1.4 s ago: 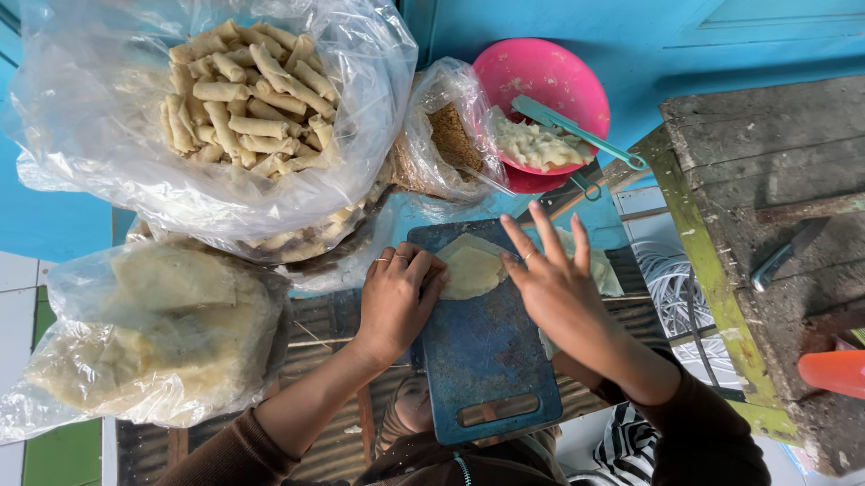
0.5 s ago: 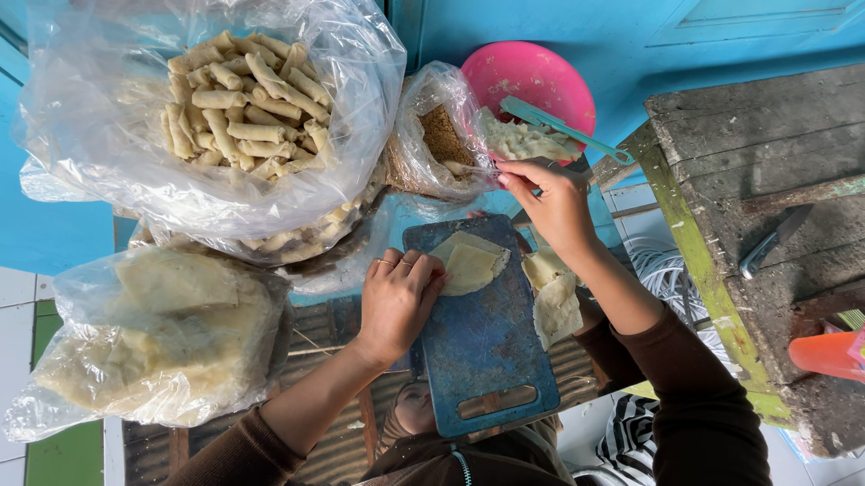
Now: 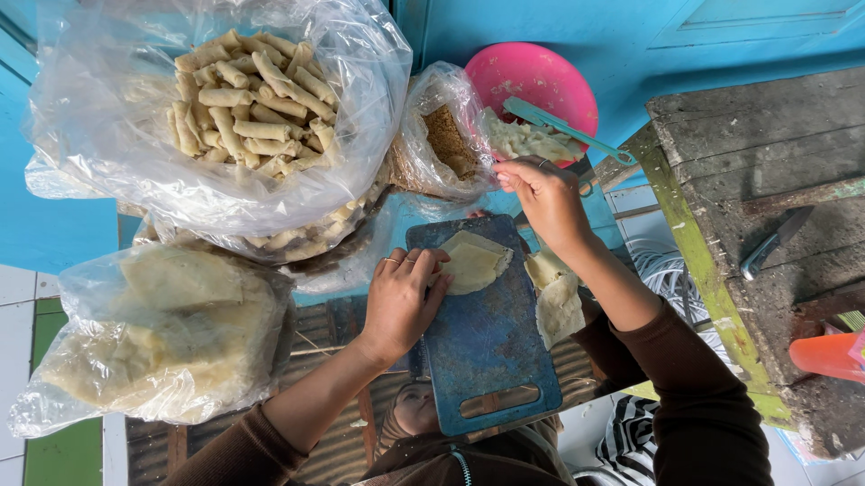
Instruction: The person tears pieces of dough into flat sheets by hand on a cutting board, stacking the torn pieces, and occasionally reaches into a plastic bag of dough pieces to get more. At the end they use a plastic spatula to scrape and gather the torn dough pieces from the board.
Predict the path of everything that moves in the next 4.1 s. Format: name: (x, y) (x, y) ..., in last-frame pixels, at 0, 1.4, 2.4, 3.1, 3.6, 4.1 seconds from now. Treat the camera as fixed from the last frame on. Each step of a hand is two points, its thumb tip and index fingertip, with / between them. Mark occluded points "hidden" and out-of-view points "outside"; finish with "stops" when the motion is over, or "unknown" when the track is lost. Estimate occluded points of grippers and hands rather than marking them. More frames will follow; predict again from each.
clear plastic spoon: (473, 161) (497, 267) (473, 159) (478, 171) hidden hidden
left hand: (449, 277)/(443, 261) (471, 284)/(437, 247) (441, 268)/(435, 246) (448, 273)/(441, 247) (453, 301)/(452, 271) (454, 276)/(449, 272)
right hand: (507, 174)/(499, 162) (550, 276)/(540, 265) (504, 174)/(495, 148) (504, 261)/(507, 253) (484, 264)/(488, 243) (472, 289)/(473, 272)

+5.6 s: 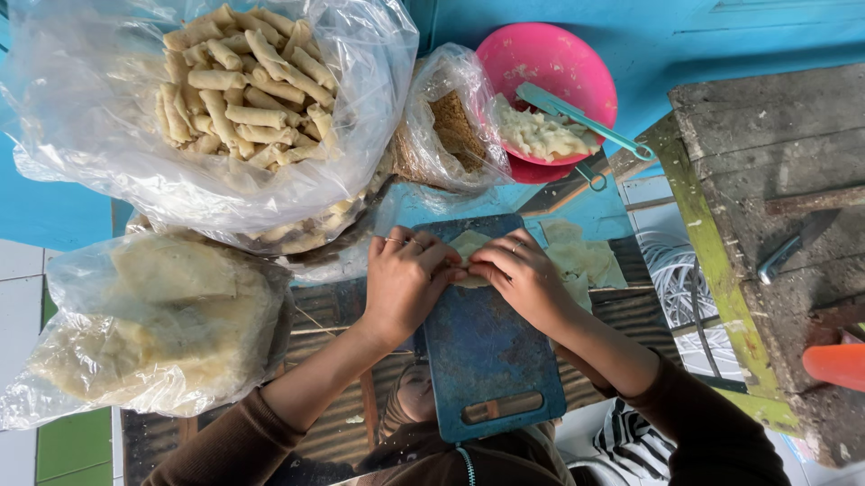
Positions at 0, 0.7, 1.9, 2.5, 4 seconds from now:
clear plastic spoon: hidden hidden hidden (480, 144) (507, 262)
left hand: (459, 273)/(450, 264) (460, 250)/(450, 246) (465, 263)/(451, 246) (462, 261)/(450, 242) (482, 272)/(449, 235)
right hand: (474, 269)/(477, 258) (481, 252)/(482, 240) (448, 104)/(455, 99) (502, 159)/(497, 147) (563, 288)/(547, 271)

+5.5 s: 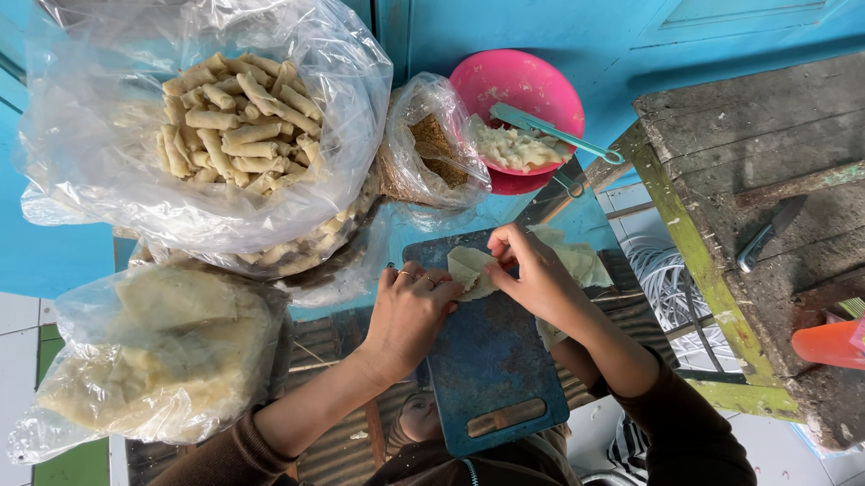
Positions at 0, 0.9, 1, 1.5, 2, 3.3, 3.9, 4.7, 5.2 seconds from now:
pale dough wrapper: (472, 271) (464, 274) (464, 275) (462, 272) (462, 269) (464, 265) (464, 262) (233, 52) (233, 52)
blue cutting board: (489, 342) (489, 342) (489, 342) (489, 342) (489, 342) (489, 342) (489, 342) (481, 333) (475, 329)
left hand: (450, 307)/(458, 290) (438, 303)/(452, 286) (447, 293)/(447, 287) (460, 285)/(442, 273) (458, 278)/(449, 274) (467, 269)/(452, 263) (502, 332)/(491, 311) (499, 409)/(508, 364) (500, 399)/(499, 359)
right hand: (486, 270)/(494, 248) (472, 313)/(467, 287) (474, 317)/(467, 286) (477, 280)/(480, 274) (475, 273)/(477, 266) (483, 266)/(480, 256) (496, 272)/(472, 254) unknown

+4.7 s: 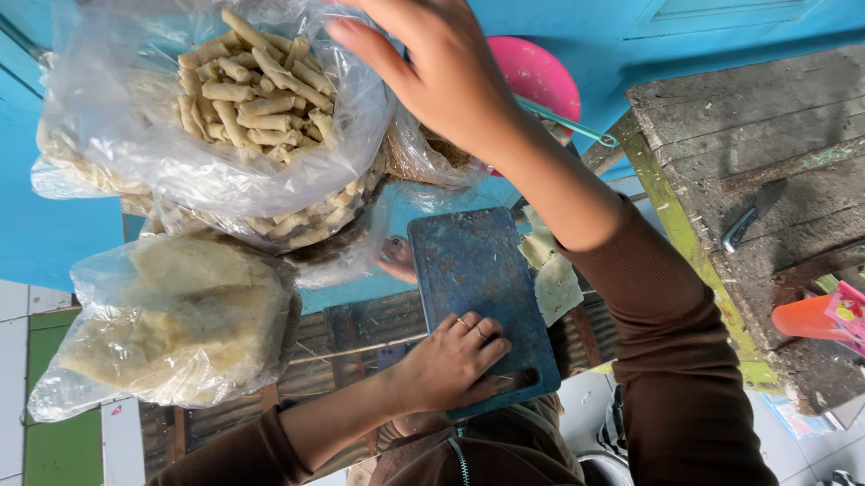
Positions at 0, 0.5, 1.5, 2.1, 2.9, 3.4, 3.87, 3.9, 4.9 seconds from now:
small dough scrap: hidden hidden hidden hidden hidden (615, 226) (585, 214) (576, 208) hidden
thin dough strip: hidden (536, 237) (614, 256) (584, 218) (572, 255) hidden hidden hidden hidden
left hand: (496, 388)/(505, 345) (497, 378)/(496, 340) (492, 376)/(492, 342) (495, 359)/(493, 329) (475, 305)/(469, 280) (471, 304)/(468, 283) (472, 303)/(471, 284) (472, 303)/(471, 285) (451, 286)/(443, 260)

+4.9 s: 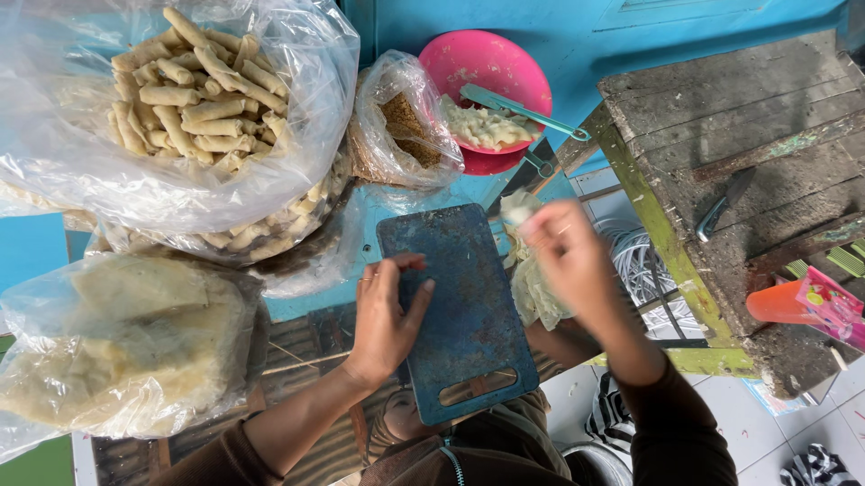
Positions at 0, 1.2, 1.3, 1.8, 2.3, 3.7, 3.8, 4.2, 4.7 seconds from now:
torn dough sheet: (520, 212) (458, 277) (458, 277) (463, 283) stops
left hand: (430, 288)/(421, 262) (457, 317)/(450, 304) (454, 314)/(448, 300) (434, 299)/(418, 292) (440, 297)/(426, 295) (438, 299)/(428, 294) stops
right hand: (524, 240)/(534, 222) (481, 274)/(483, 253) (477, 277)/(481, 254) (533, 189)/(528, 177) (522, 160)/(492, 141) (496, 161)/(491, 148) (497, 161)/(491, 151) (486, 246)/(469, 239) (490, 270)/(471, 262)

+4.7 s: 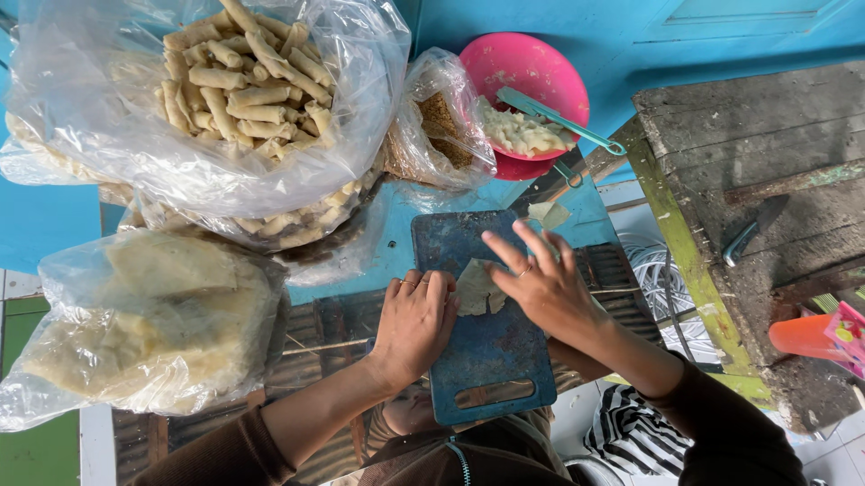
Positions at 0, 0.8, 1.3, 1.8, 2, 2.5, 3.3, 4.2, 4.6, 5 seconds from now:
clear plastic spoon: hidden hidden hidden (461, 150) (457, 136) (462, 151) (505, 286) (468, 164) stops
left hand: (455, 300)/(446, 289) (457, 300)/(448, 290) (455, 302)/(447, 292) (456, 302)/(449, 285) (457, 306)/(453, 286) (457, 310)/(454, 286) (458, 305)/(449, 281) (458, 312)/(449, 283) (463, 326)/(455, 292) (460, 317)/(462, 302)
right hand: (507, 275)/(488, 265) (517, 268)/(489, 262) (517, 280)/(488, 272) (482, 162)/(486, 144) (488, 155)/(491, 143) (498, 159)/(497, 149) (556, 302)/(555, 288) (520, 190)/(525, 178) (490, 258)/(513, 235) (494, 293)/(507, 277)

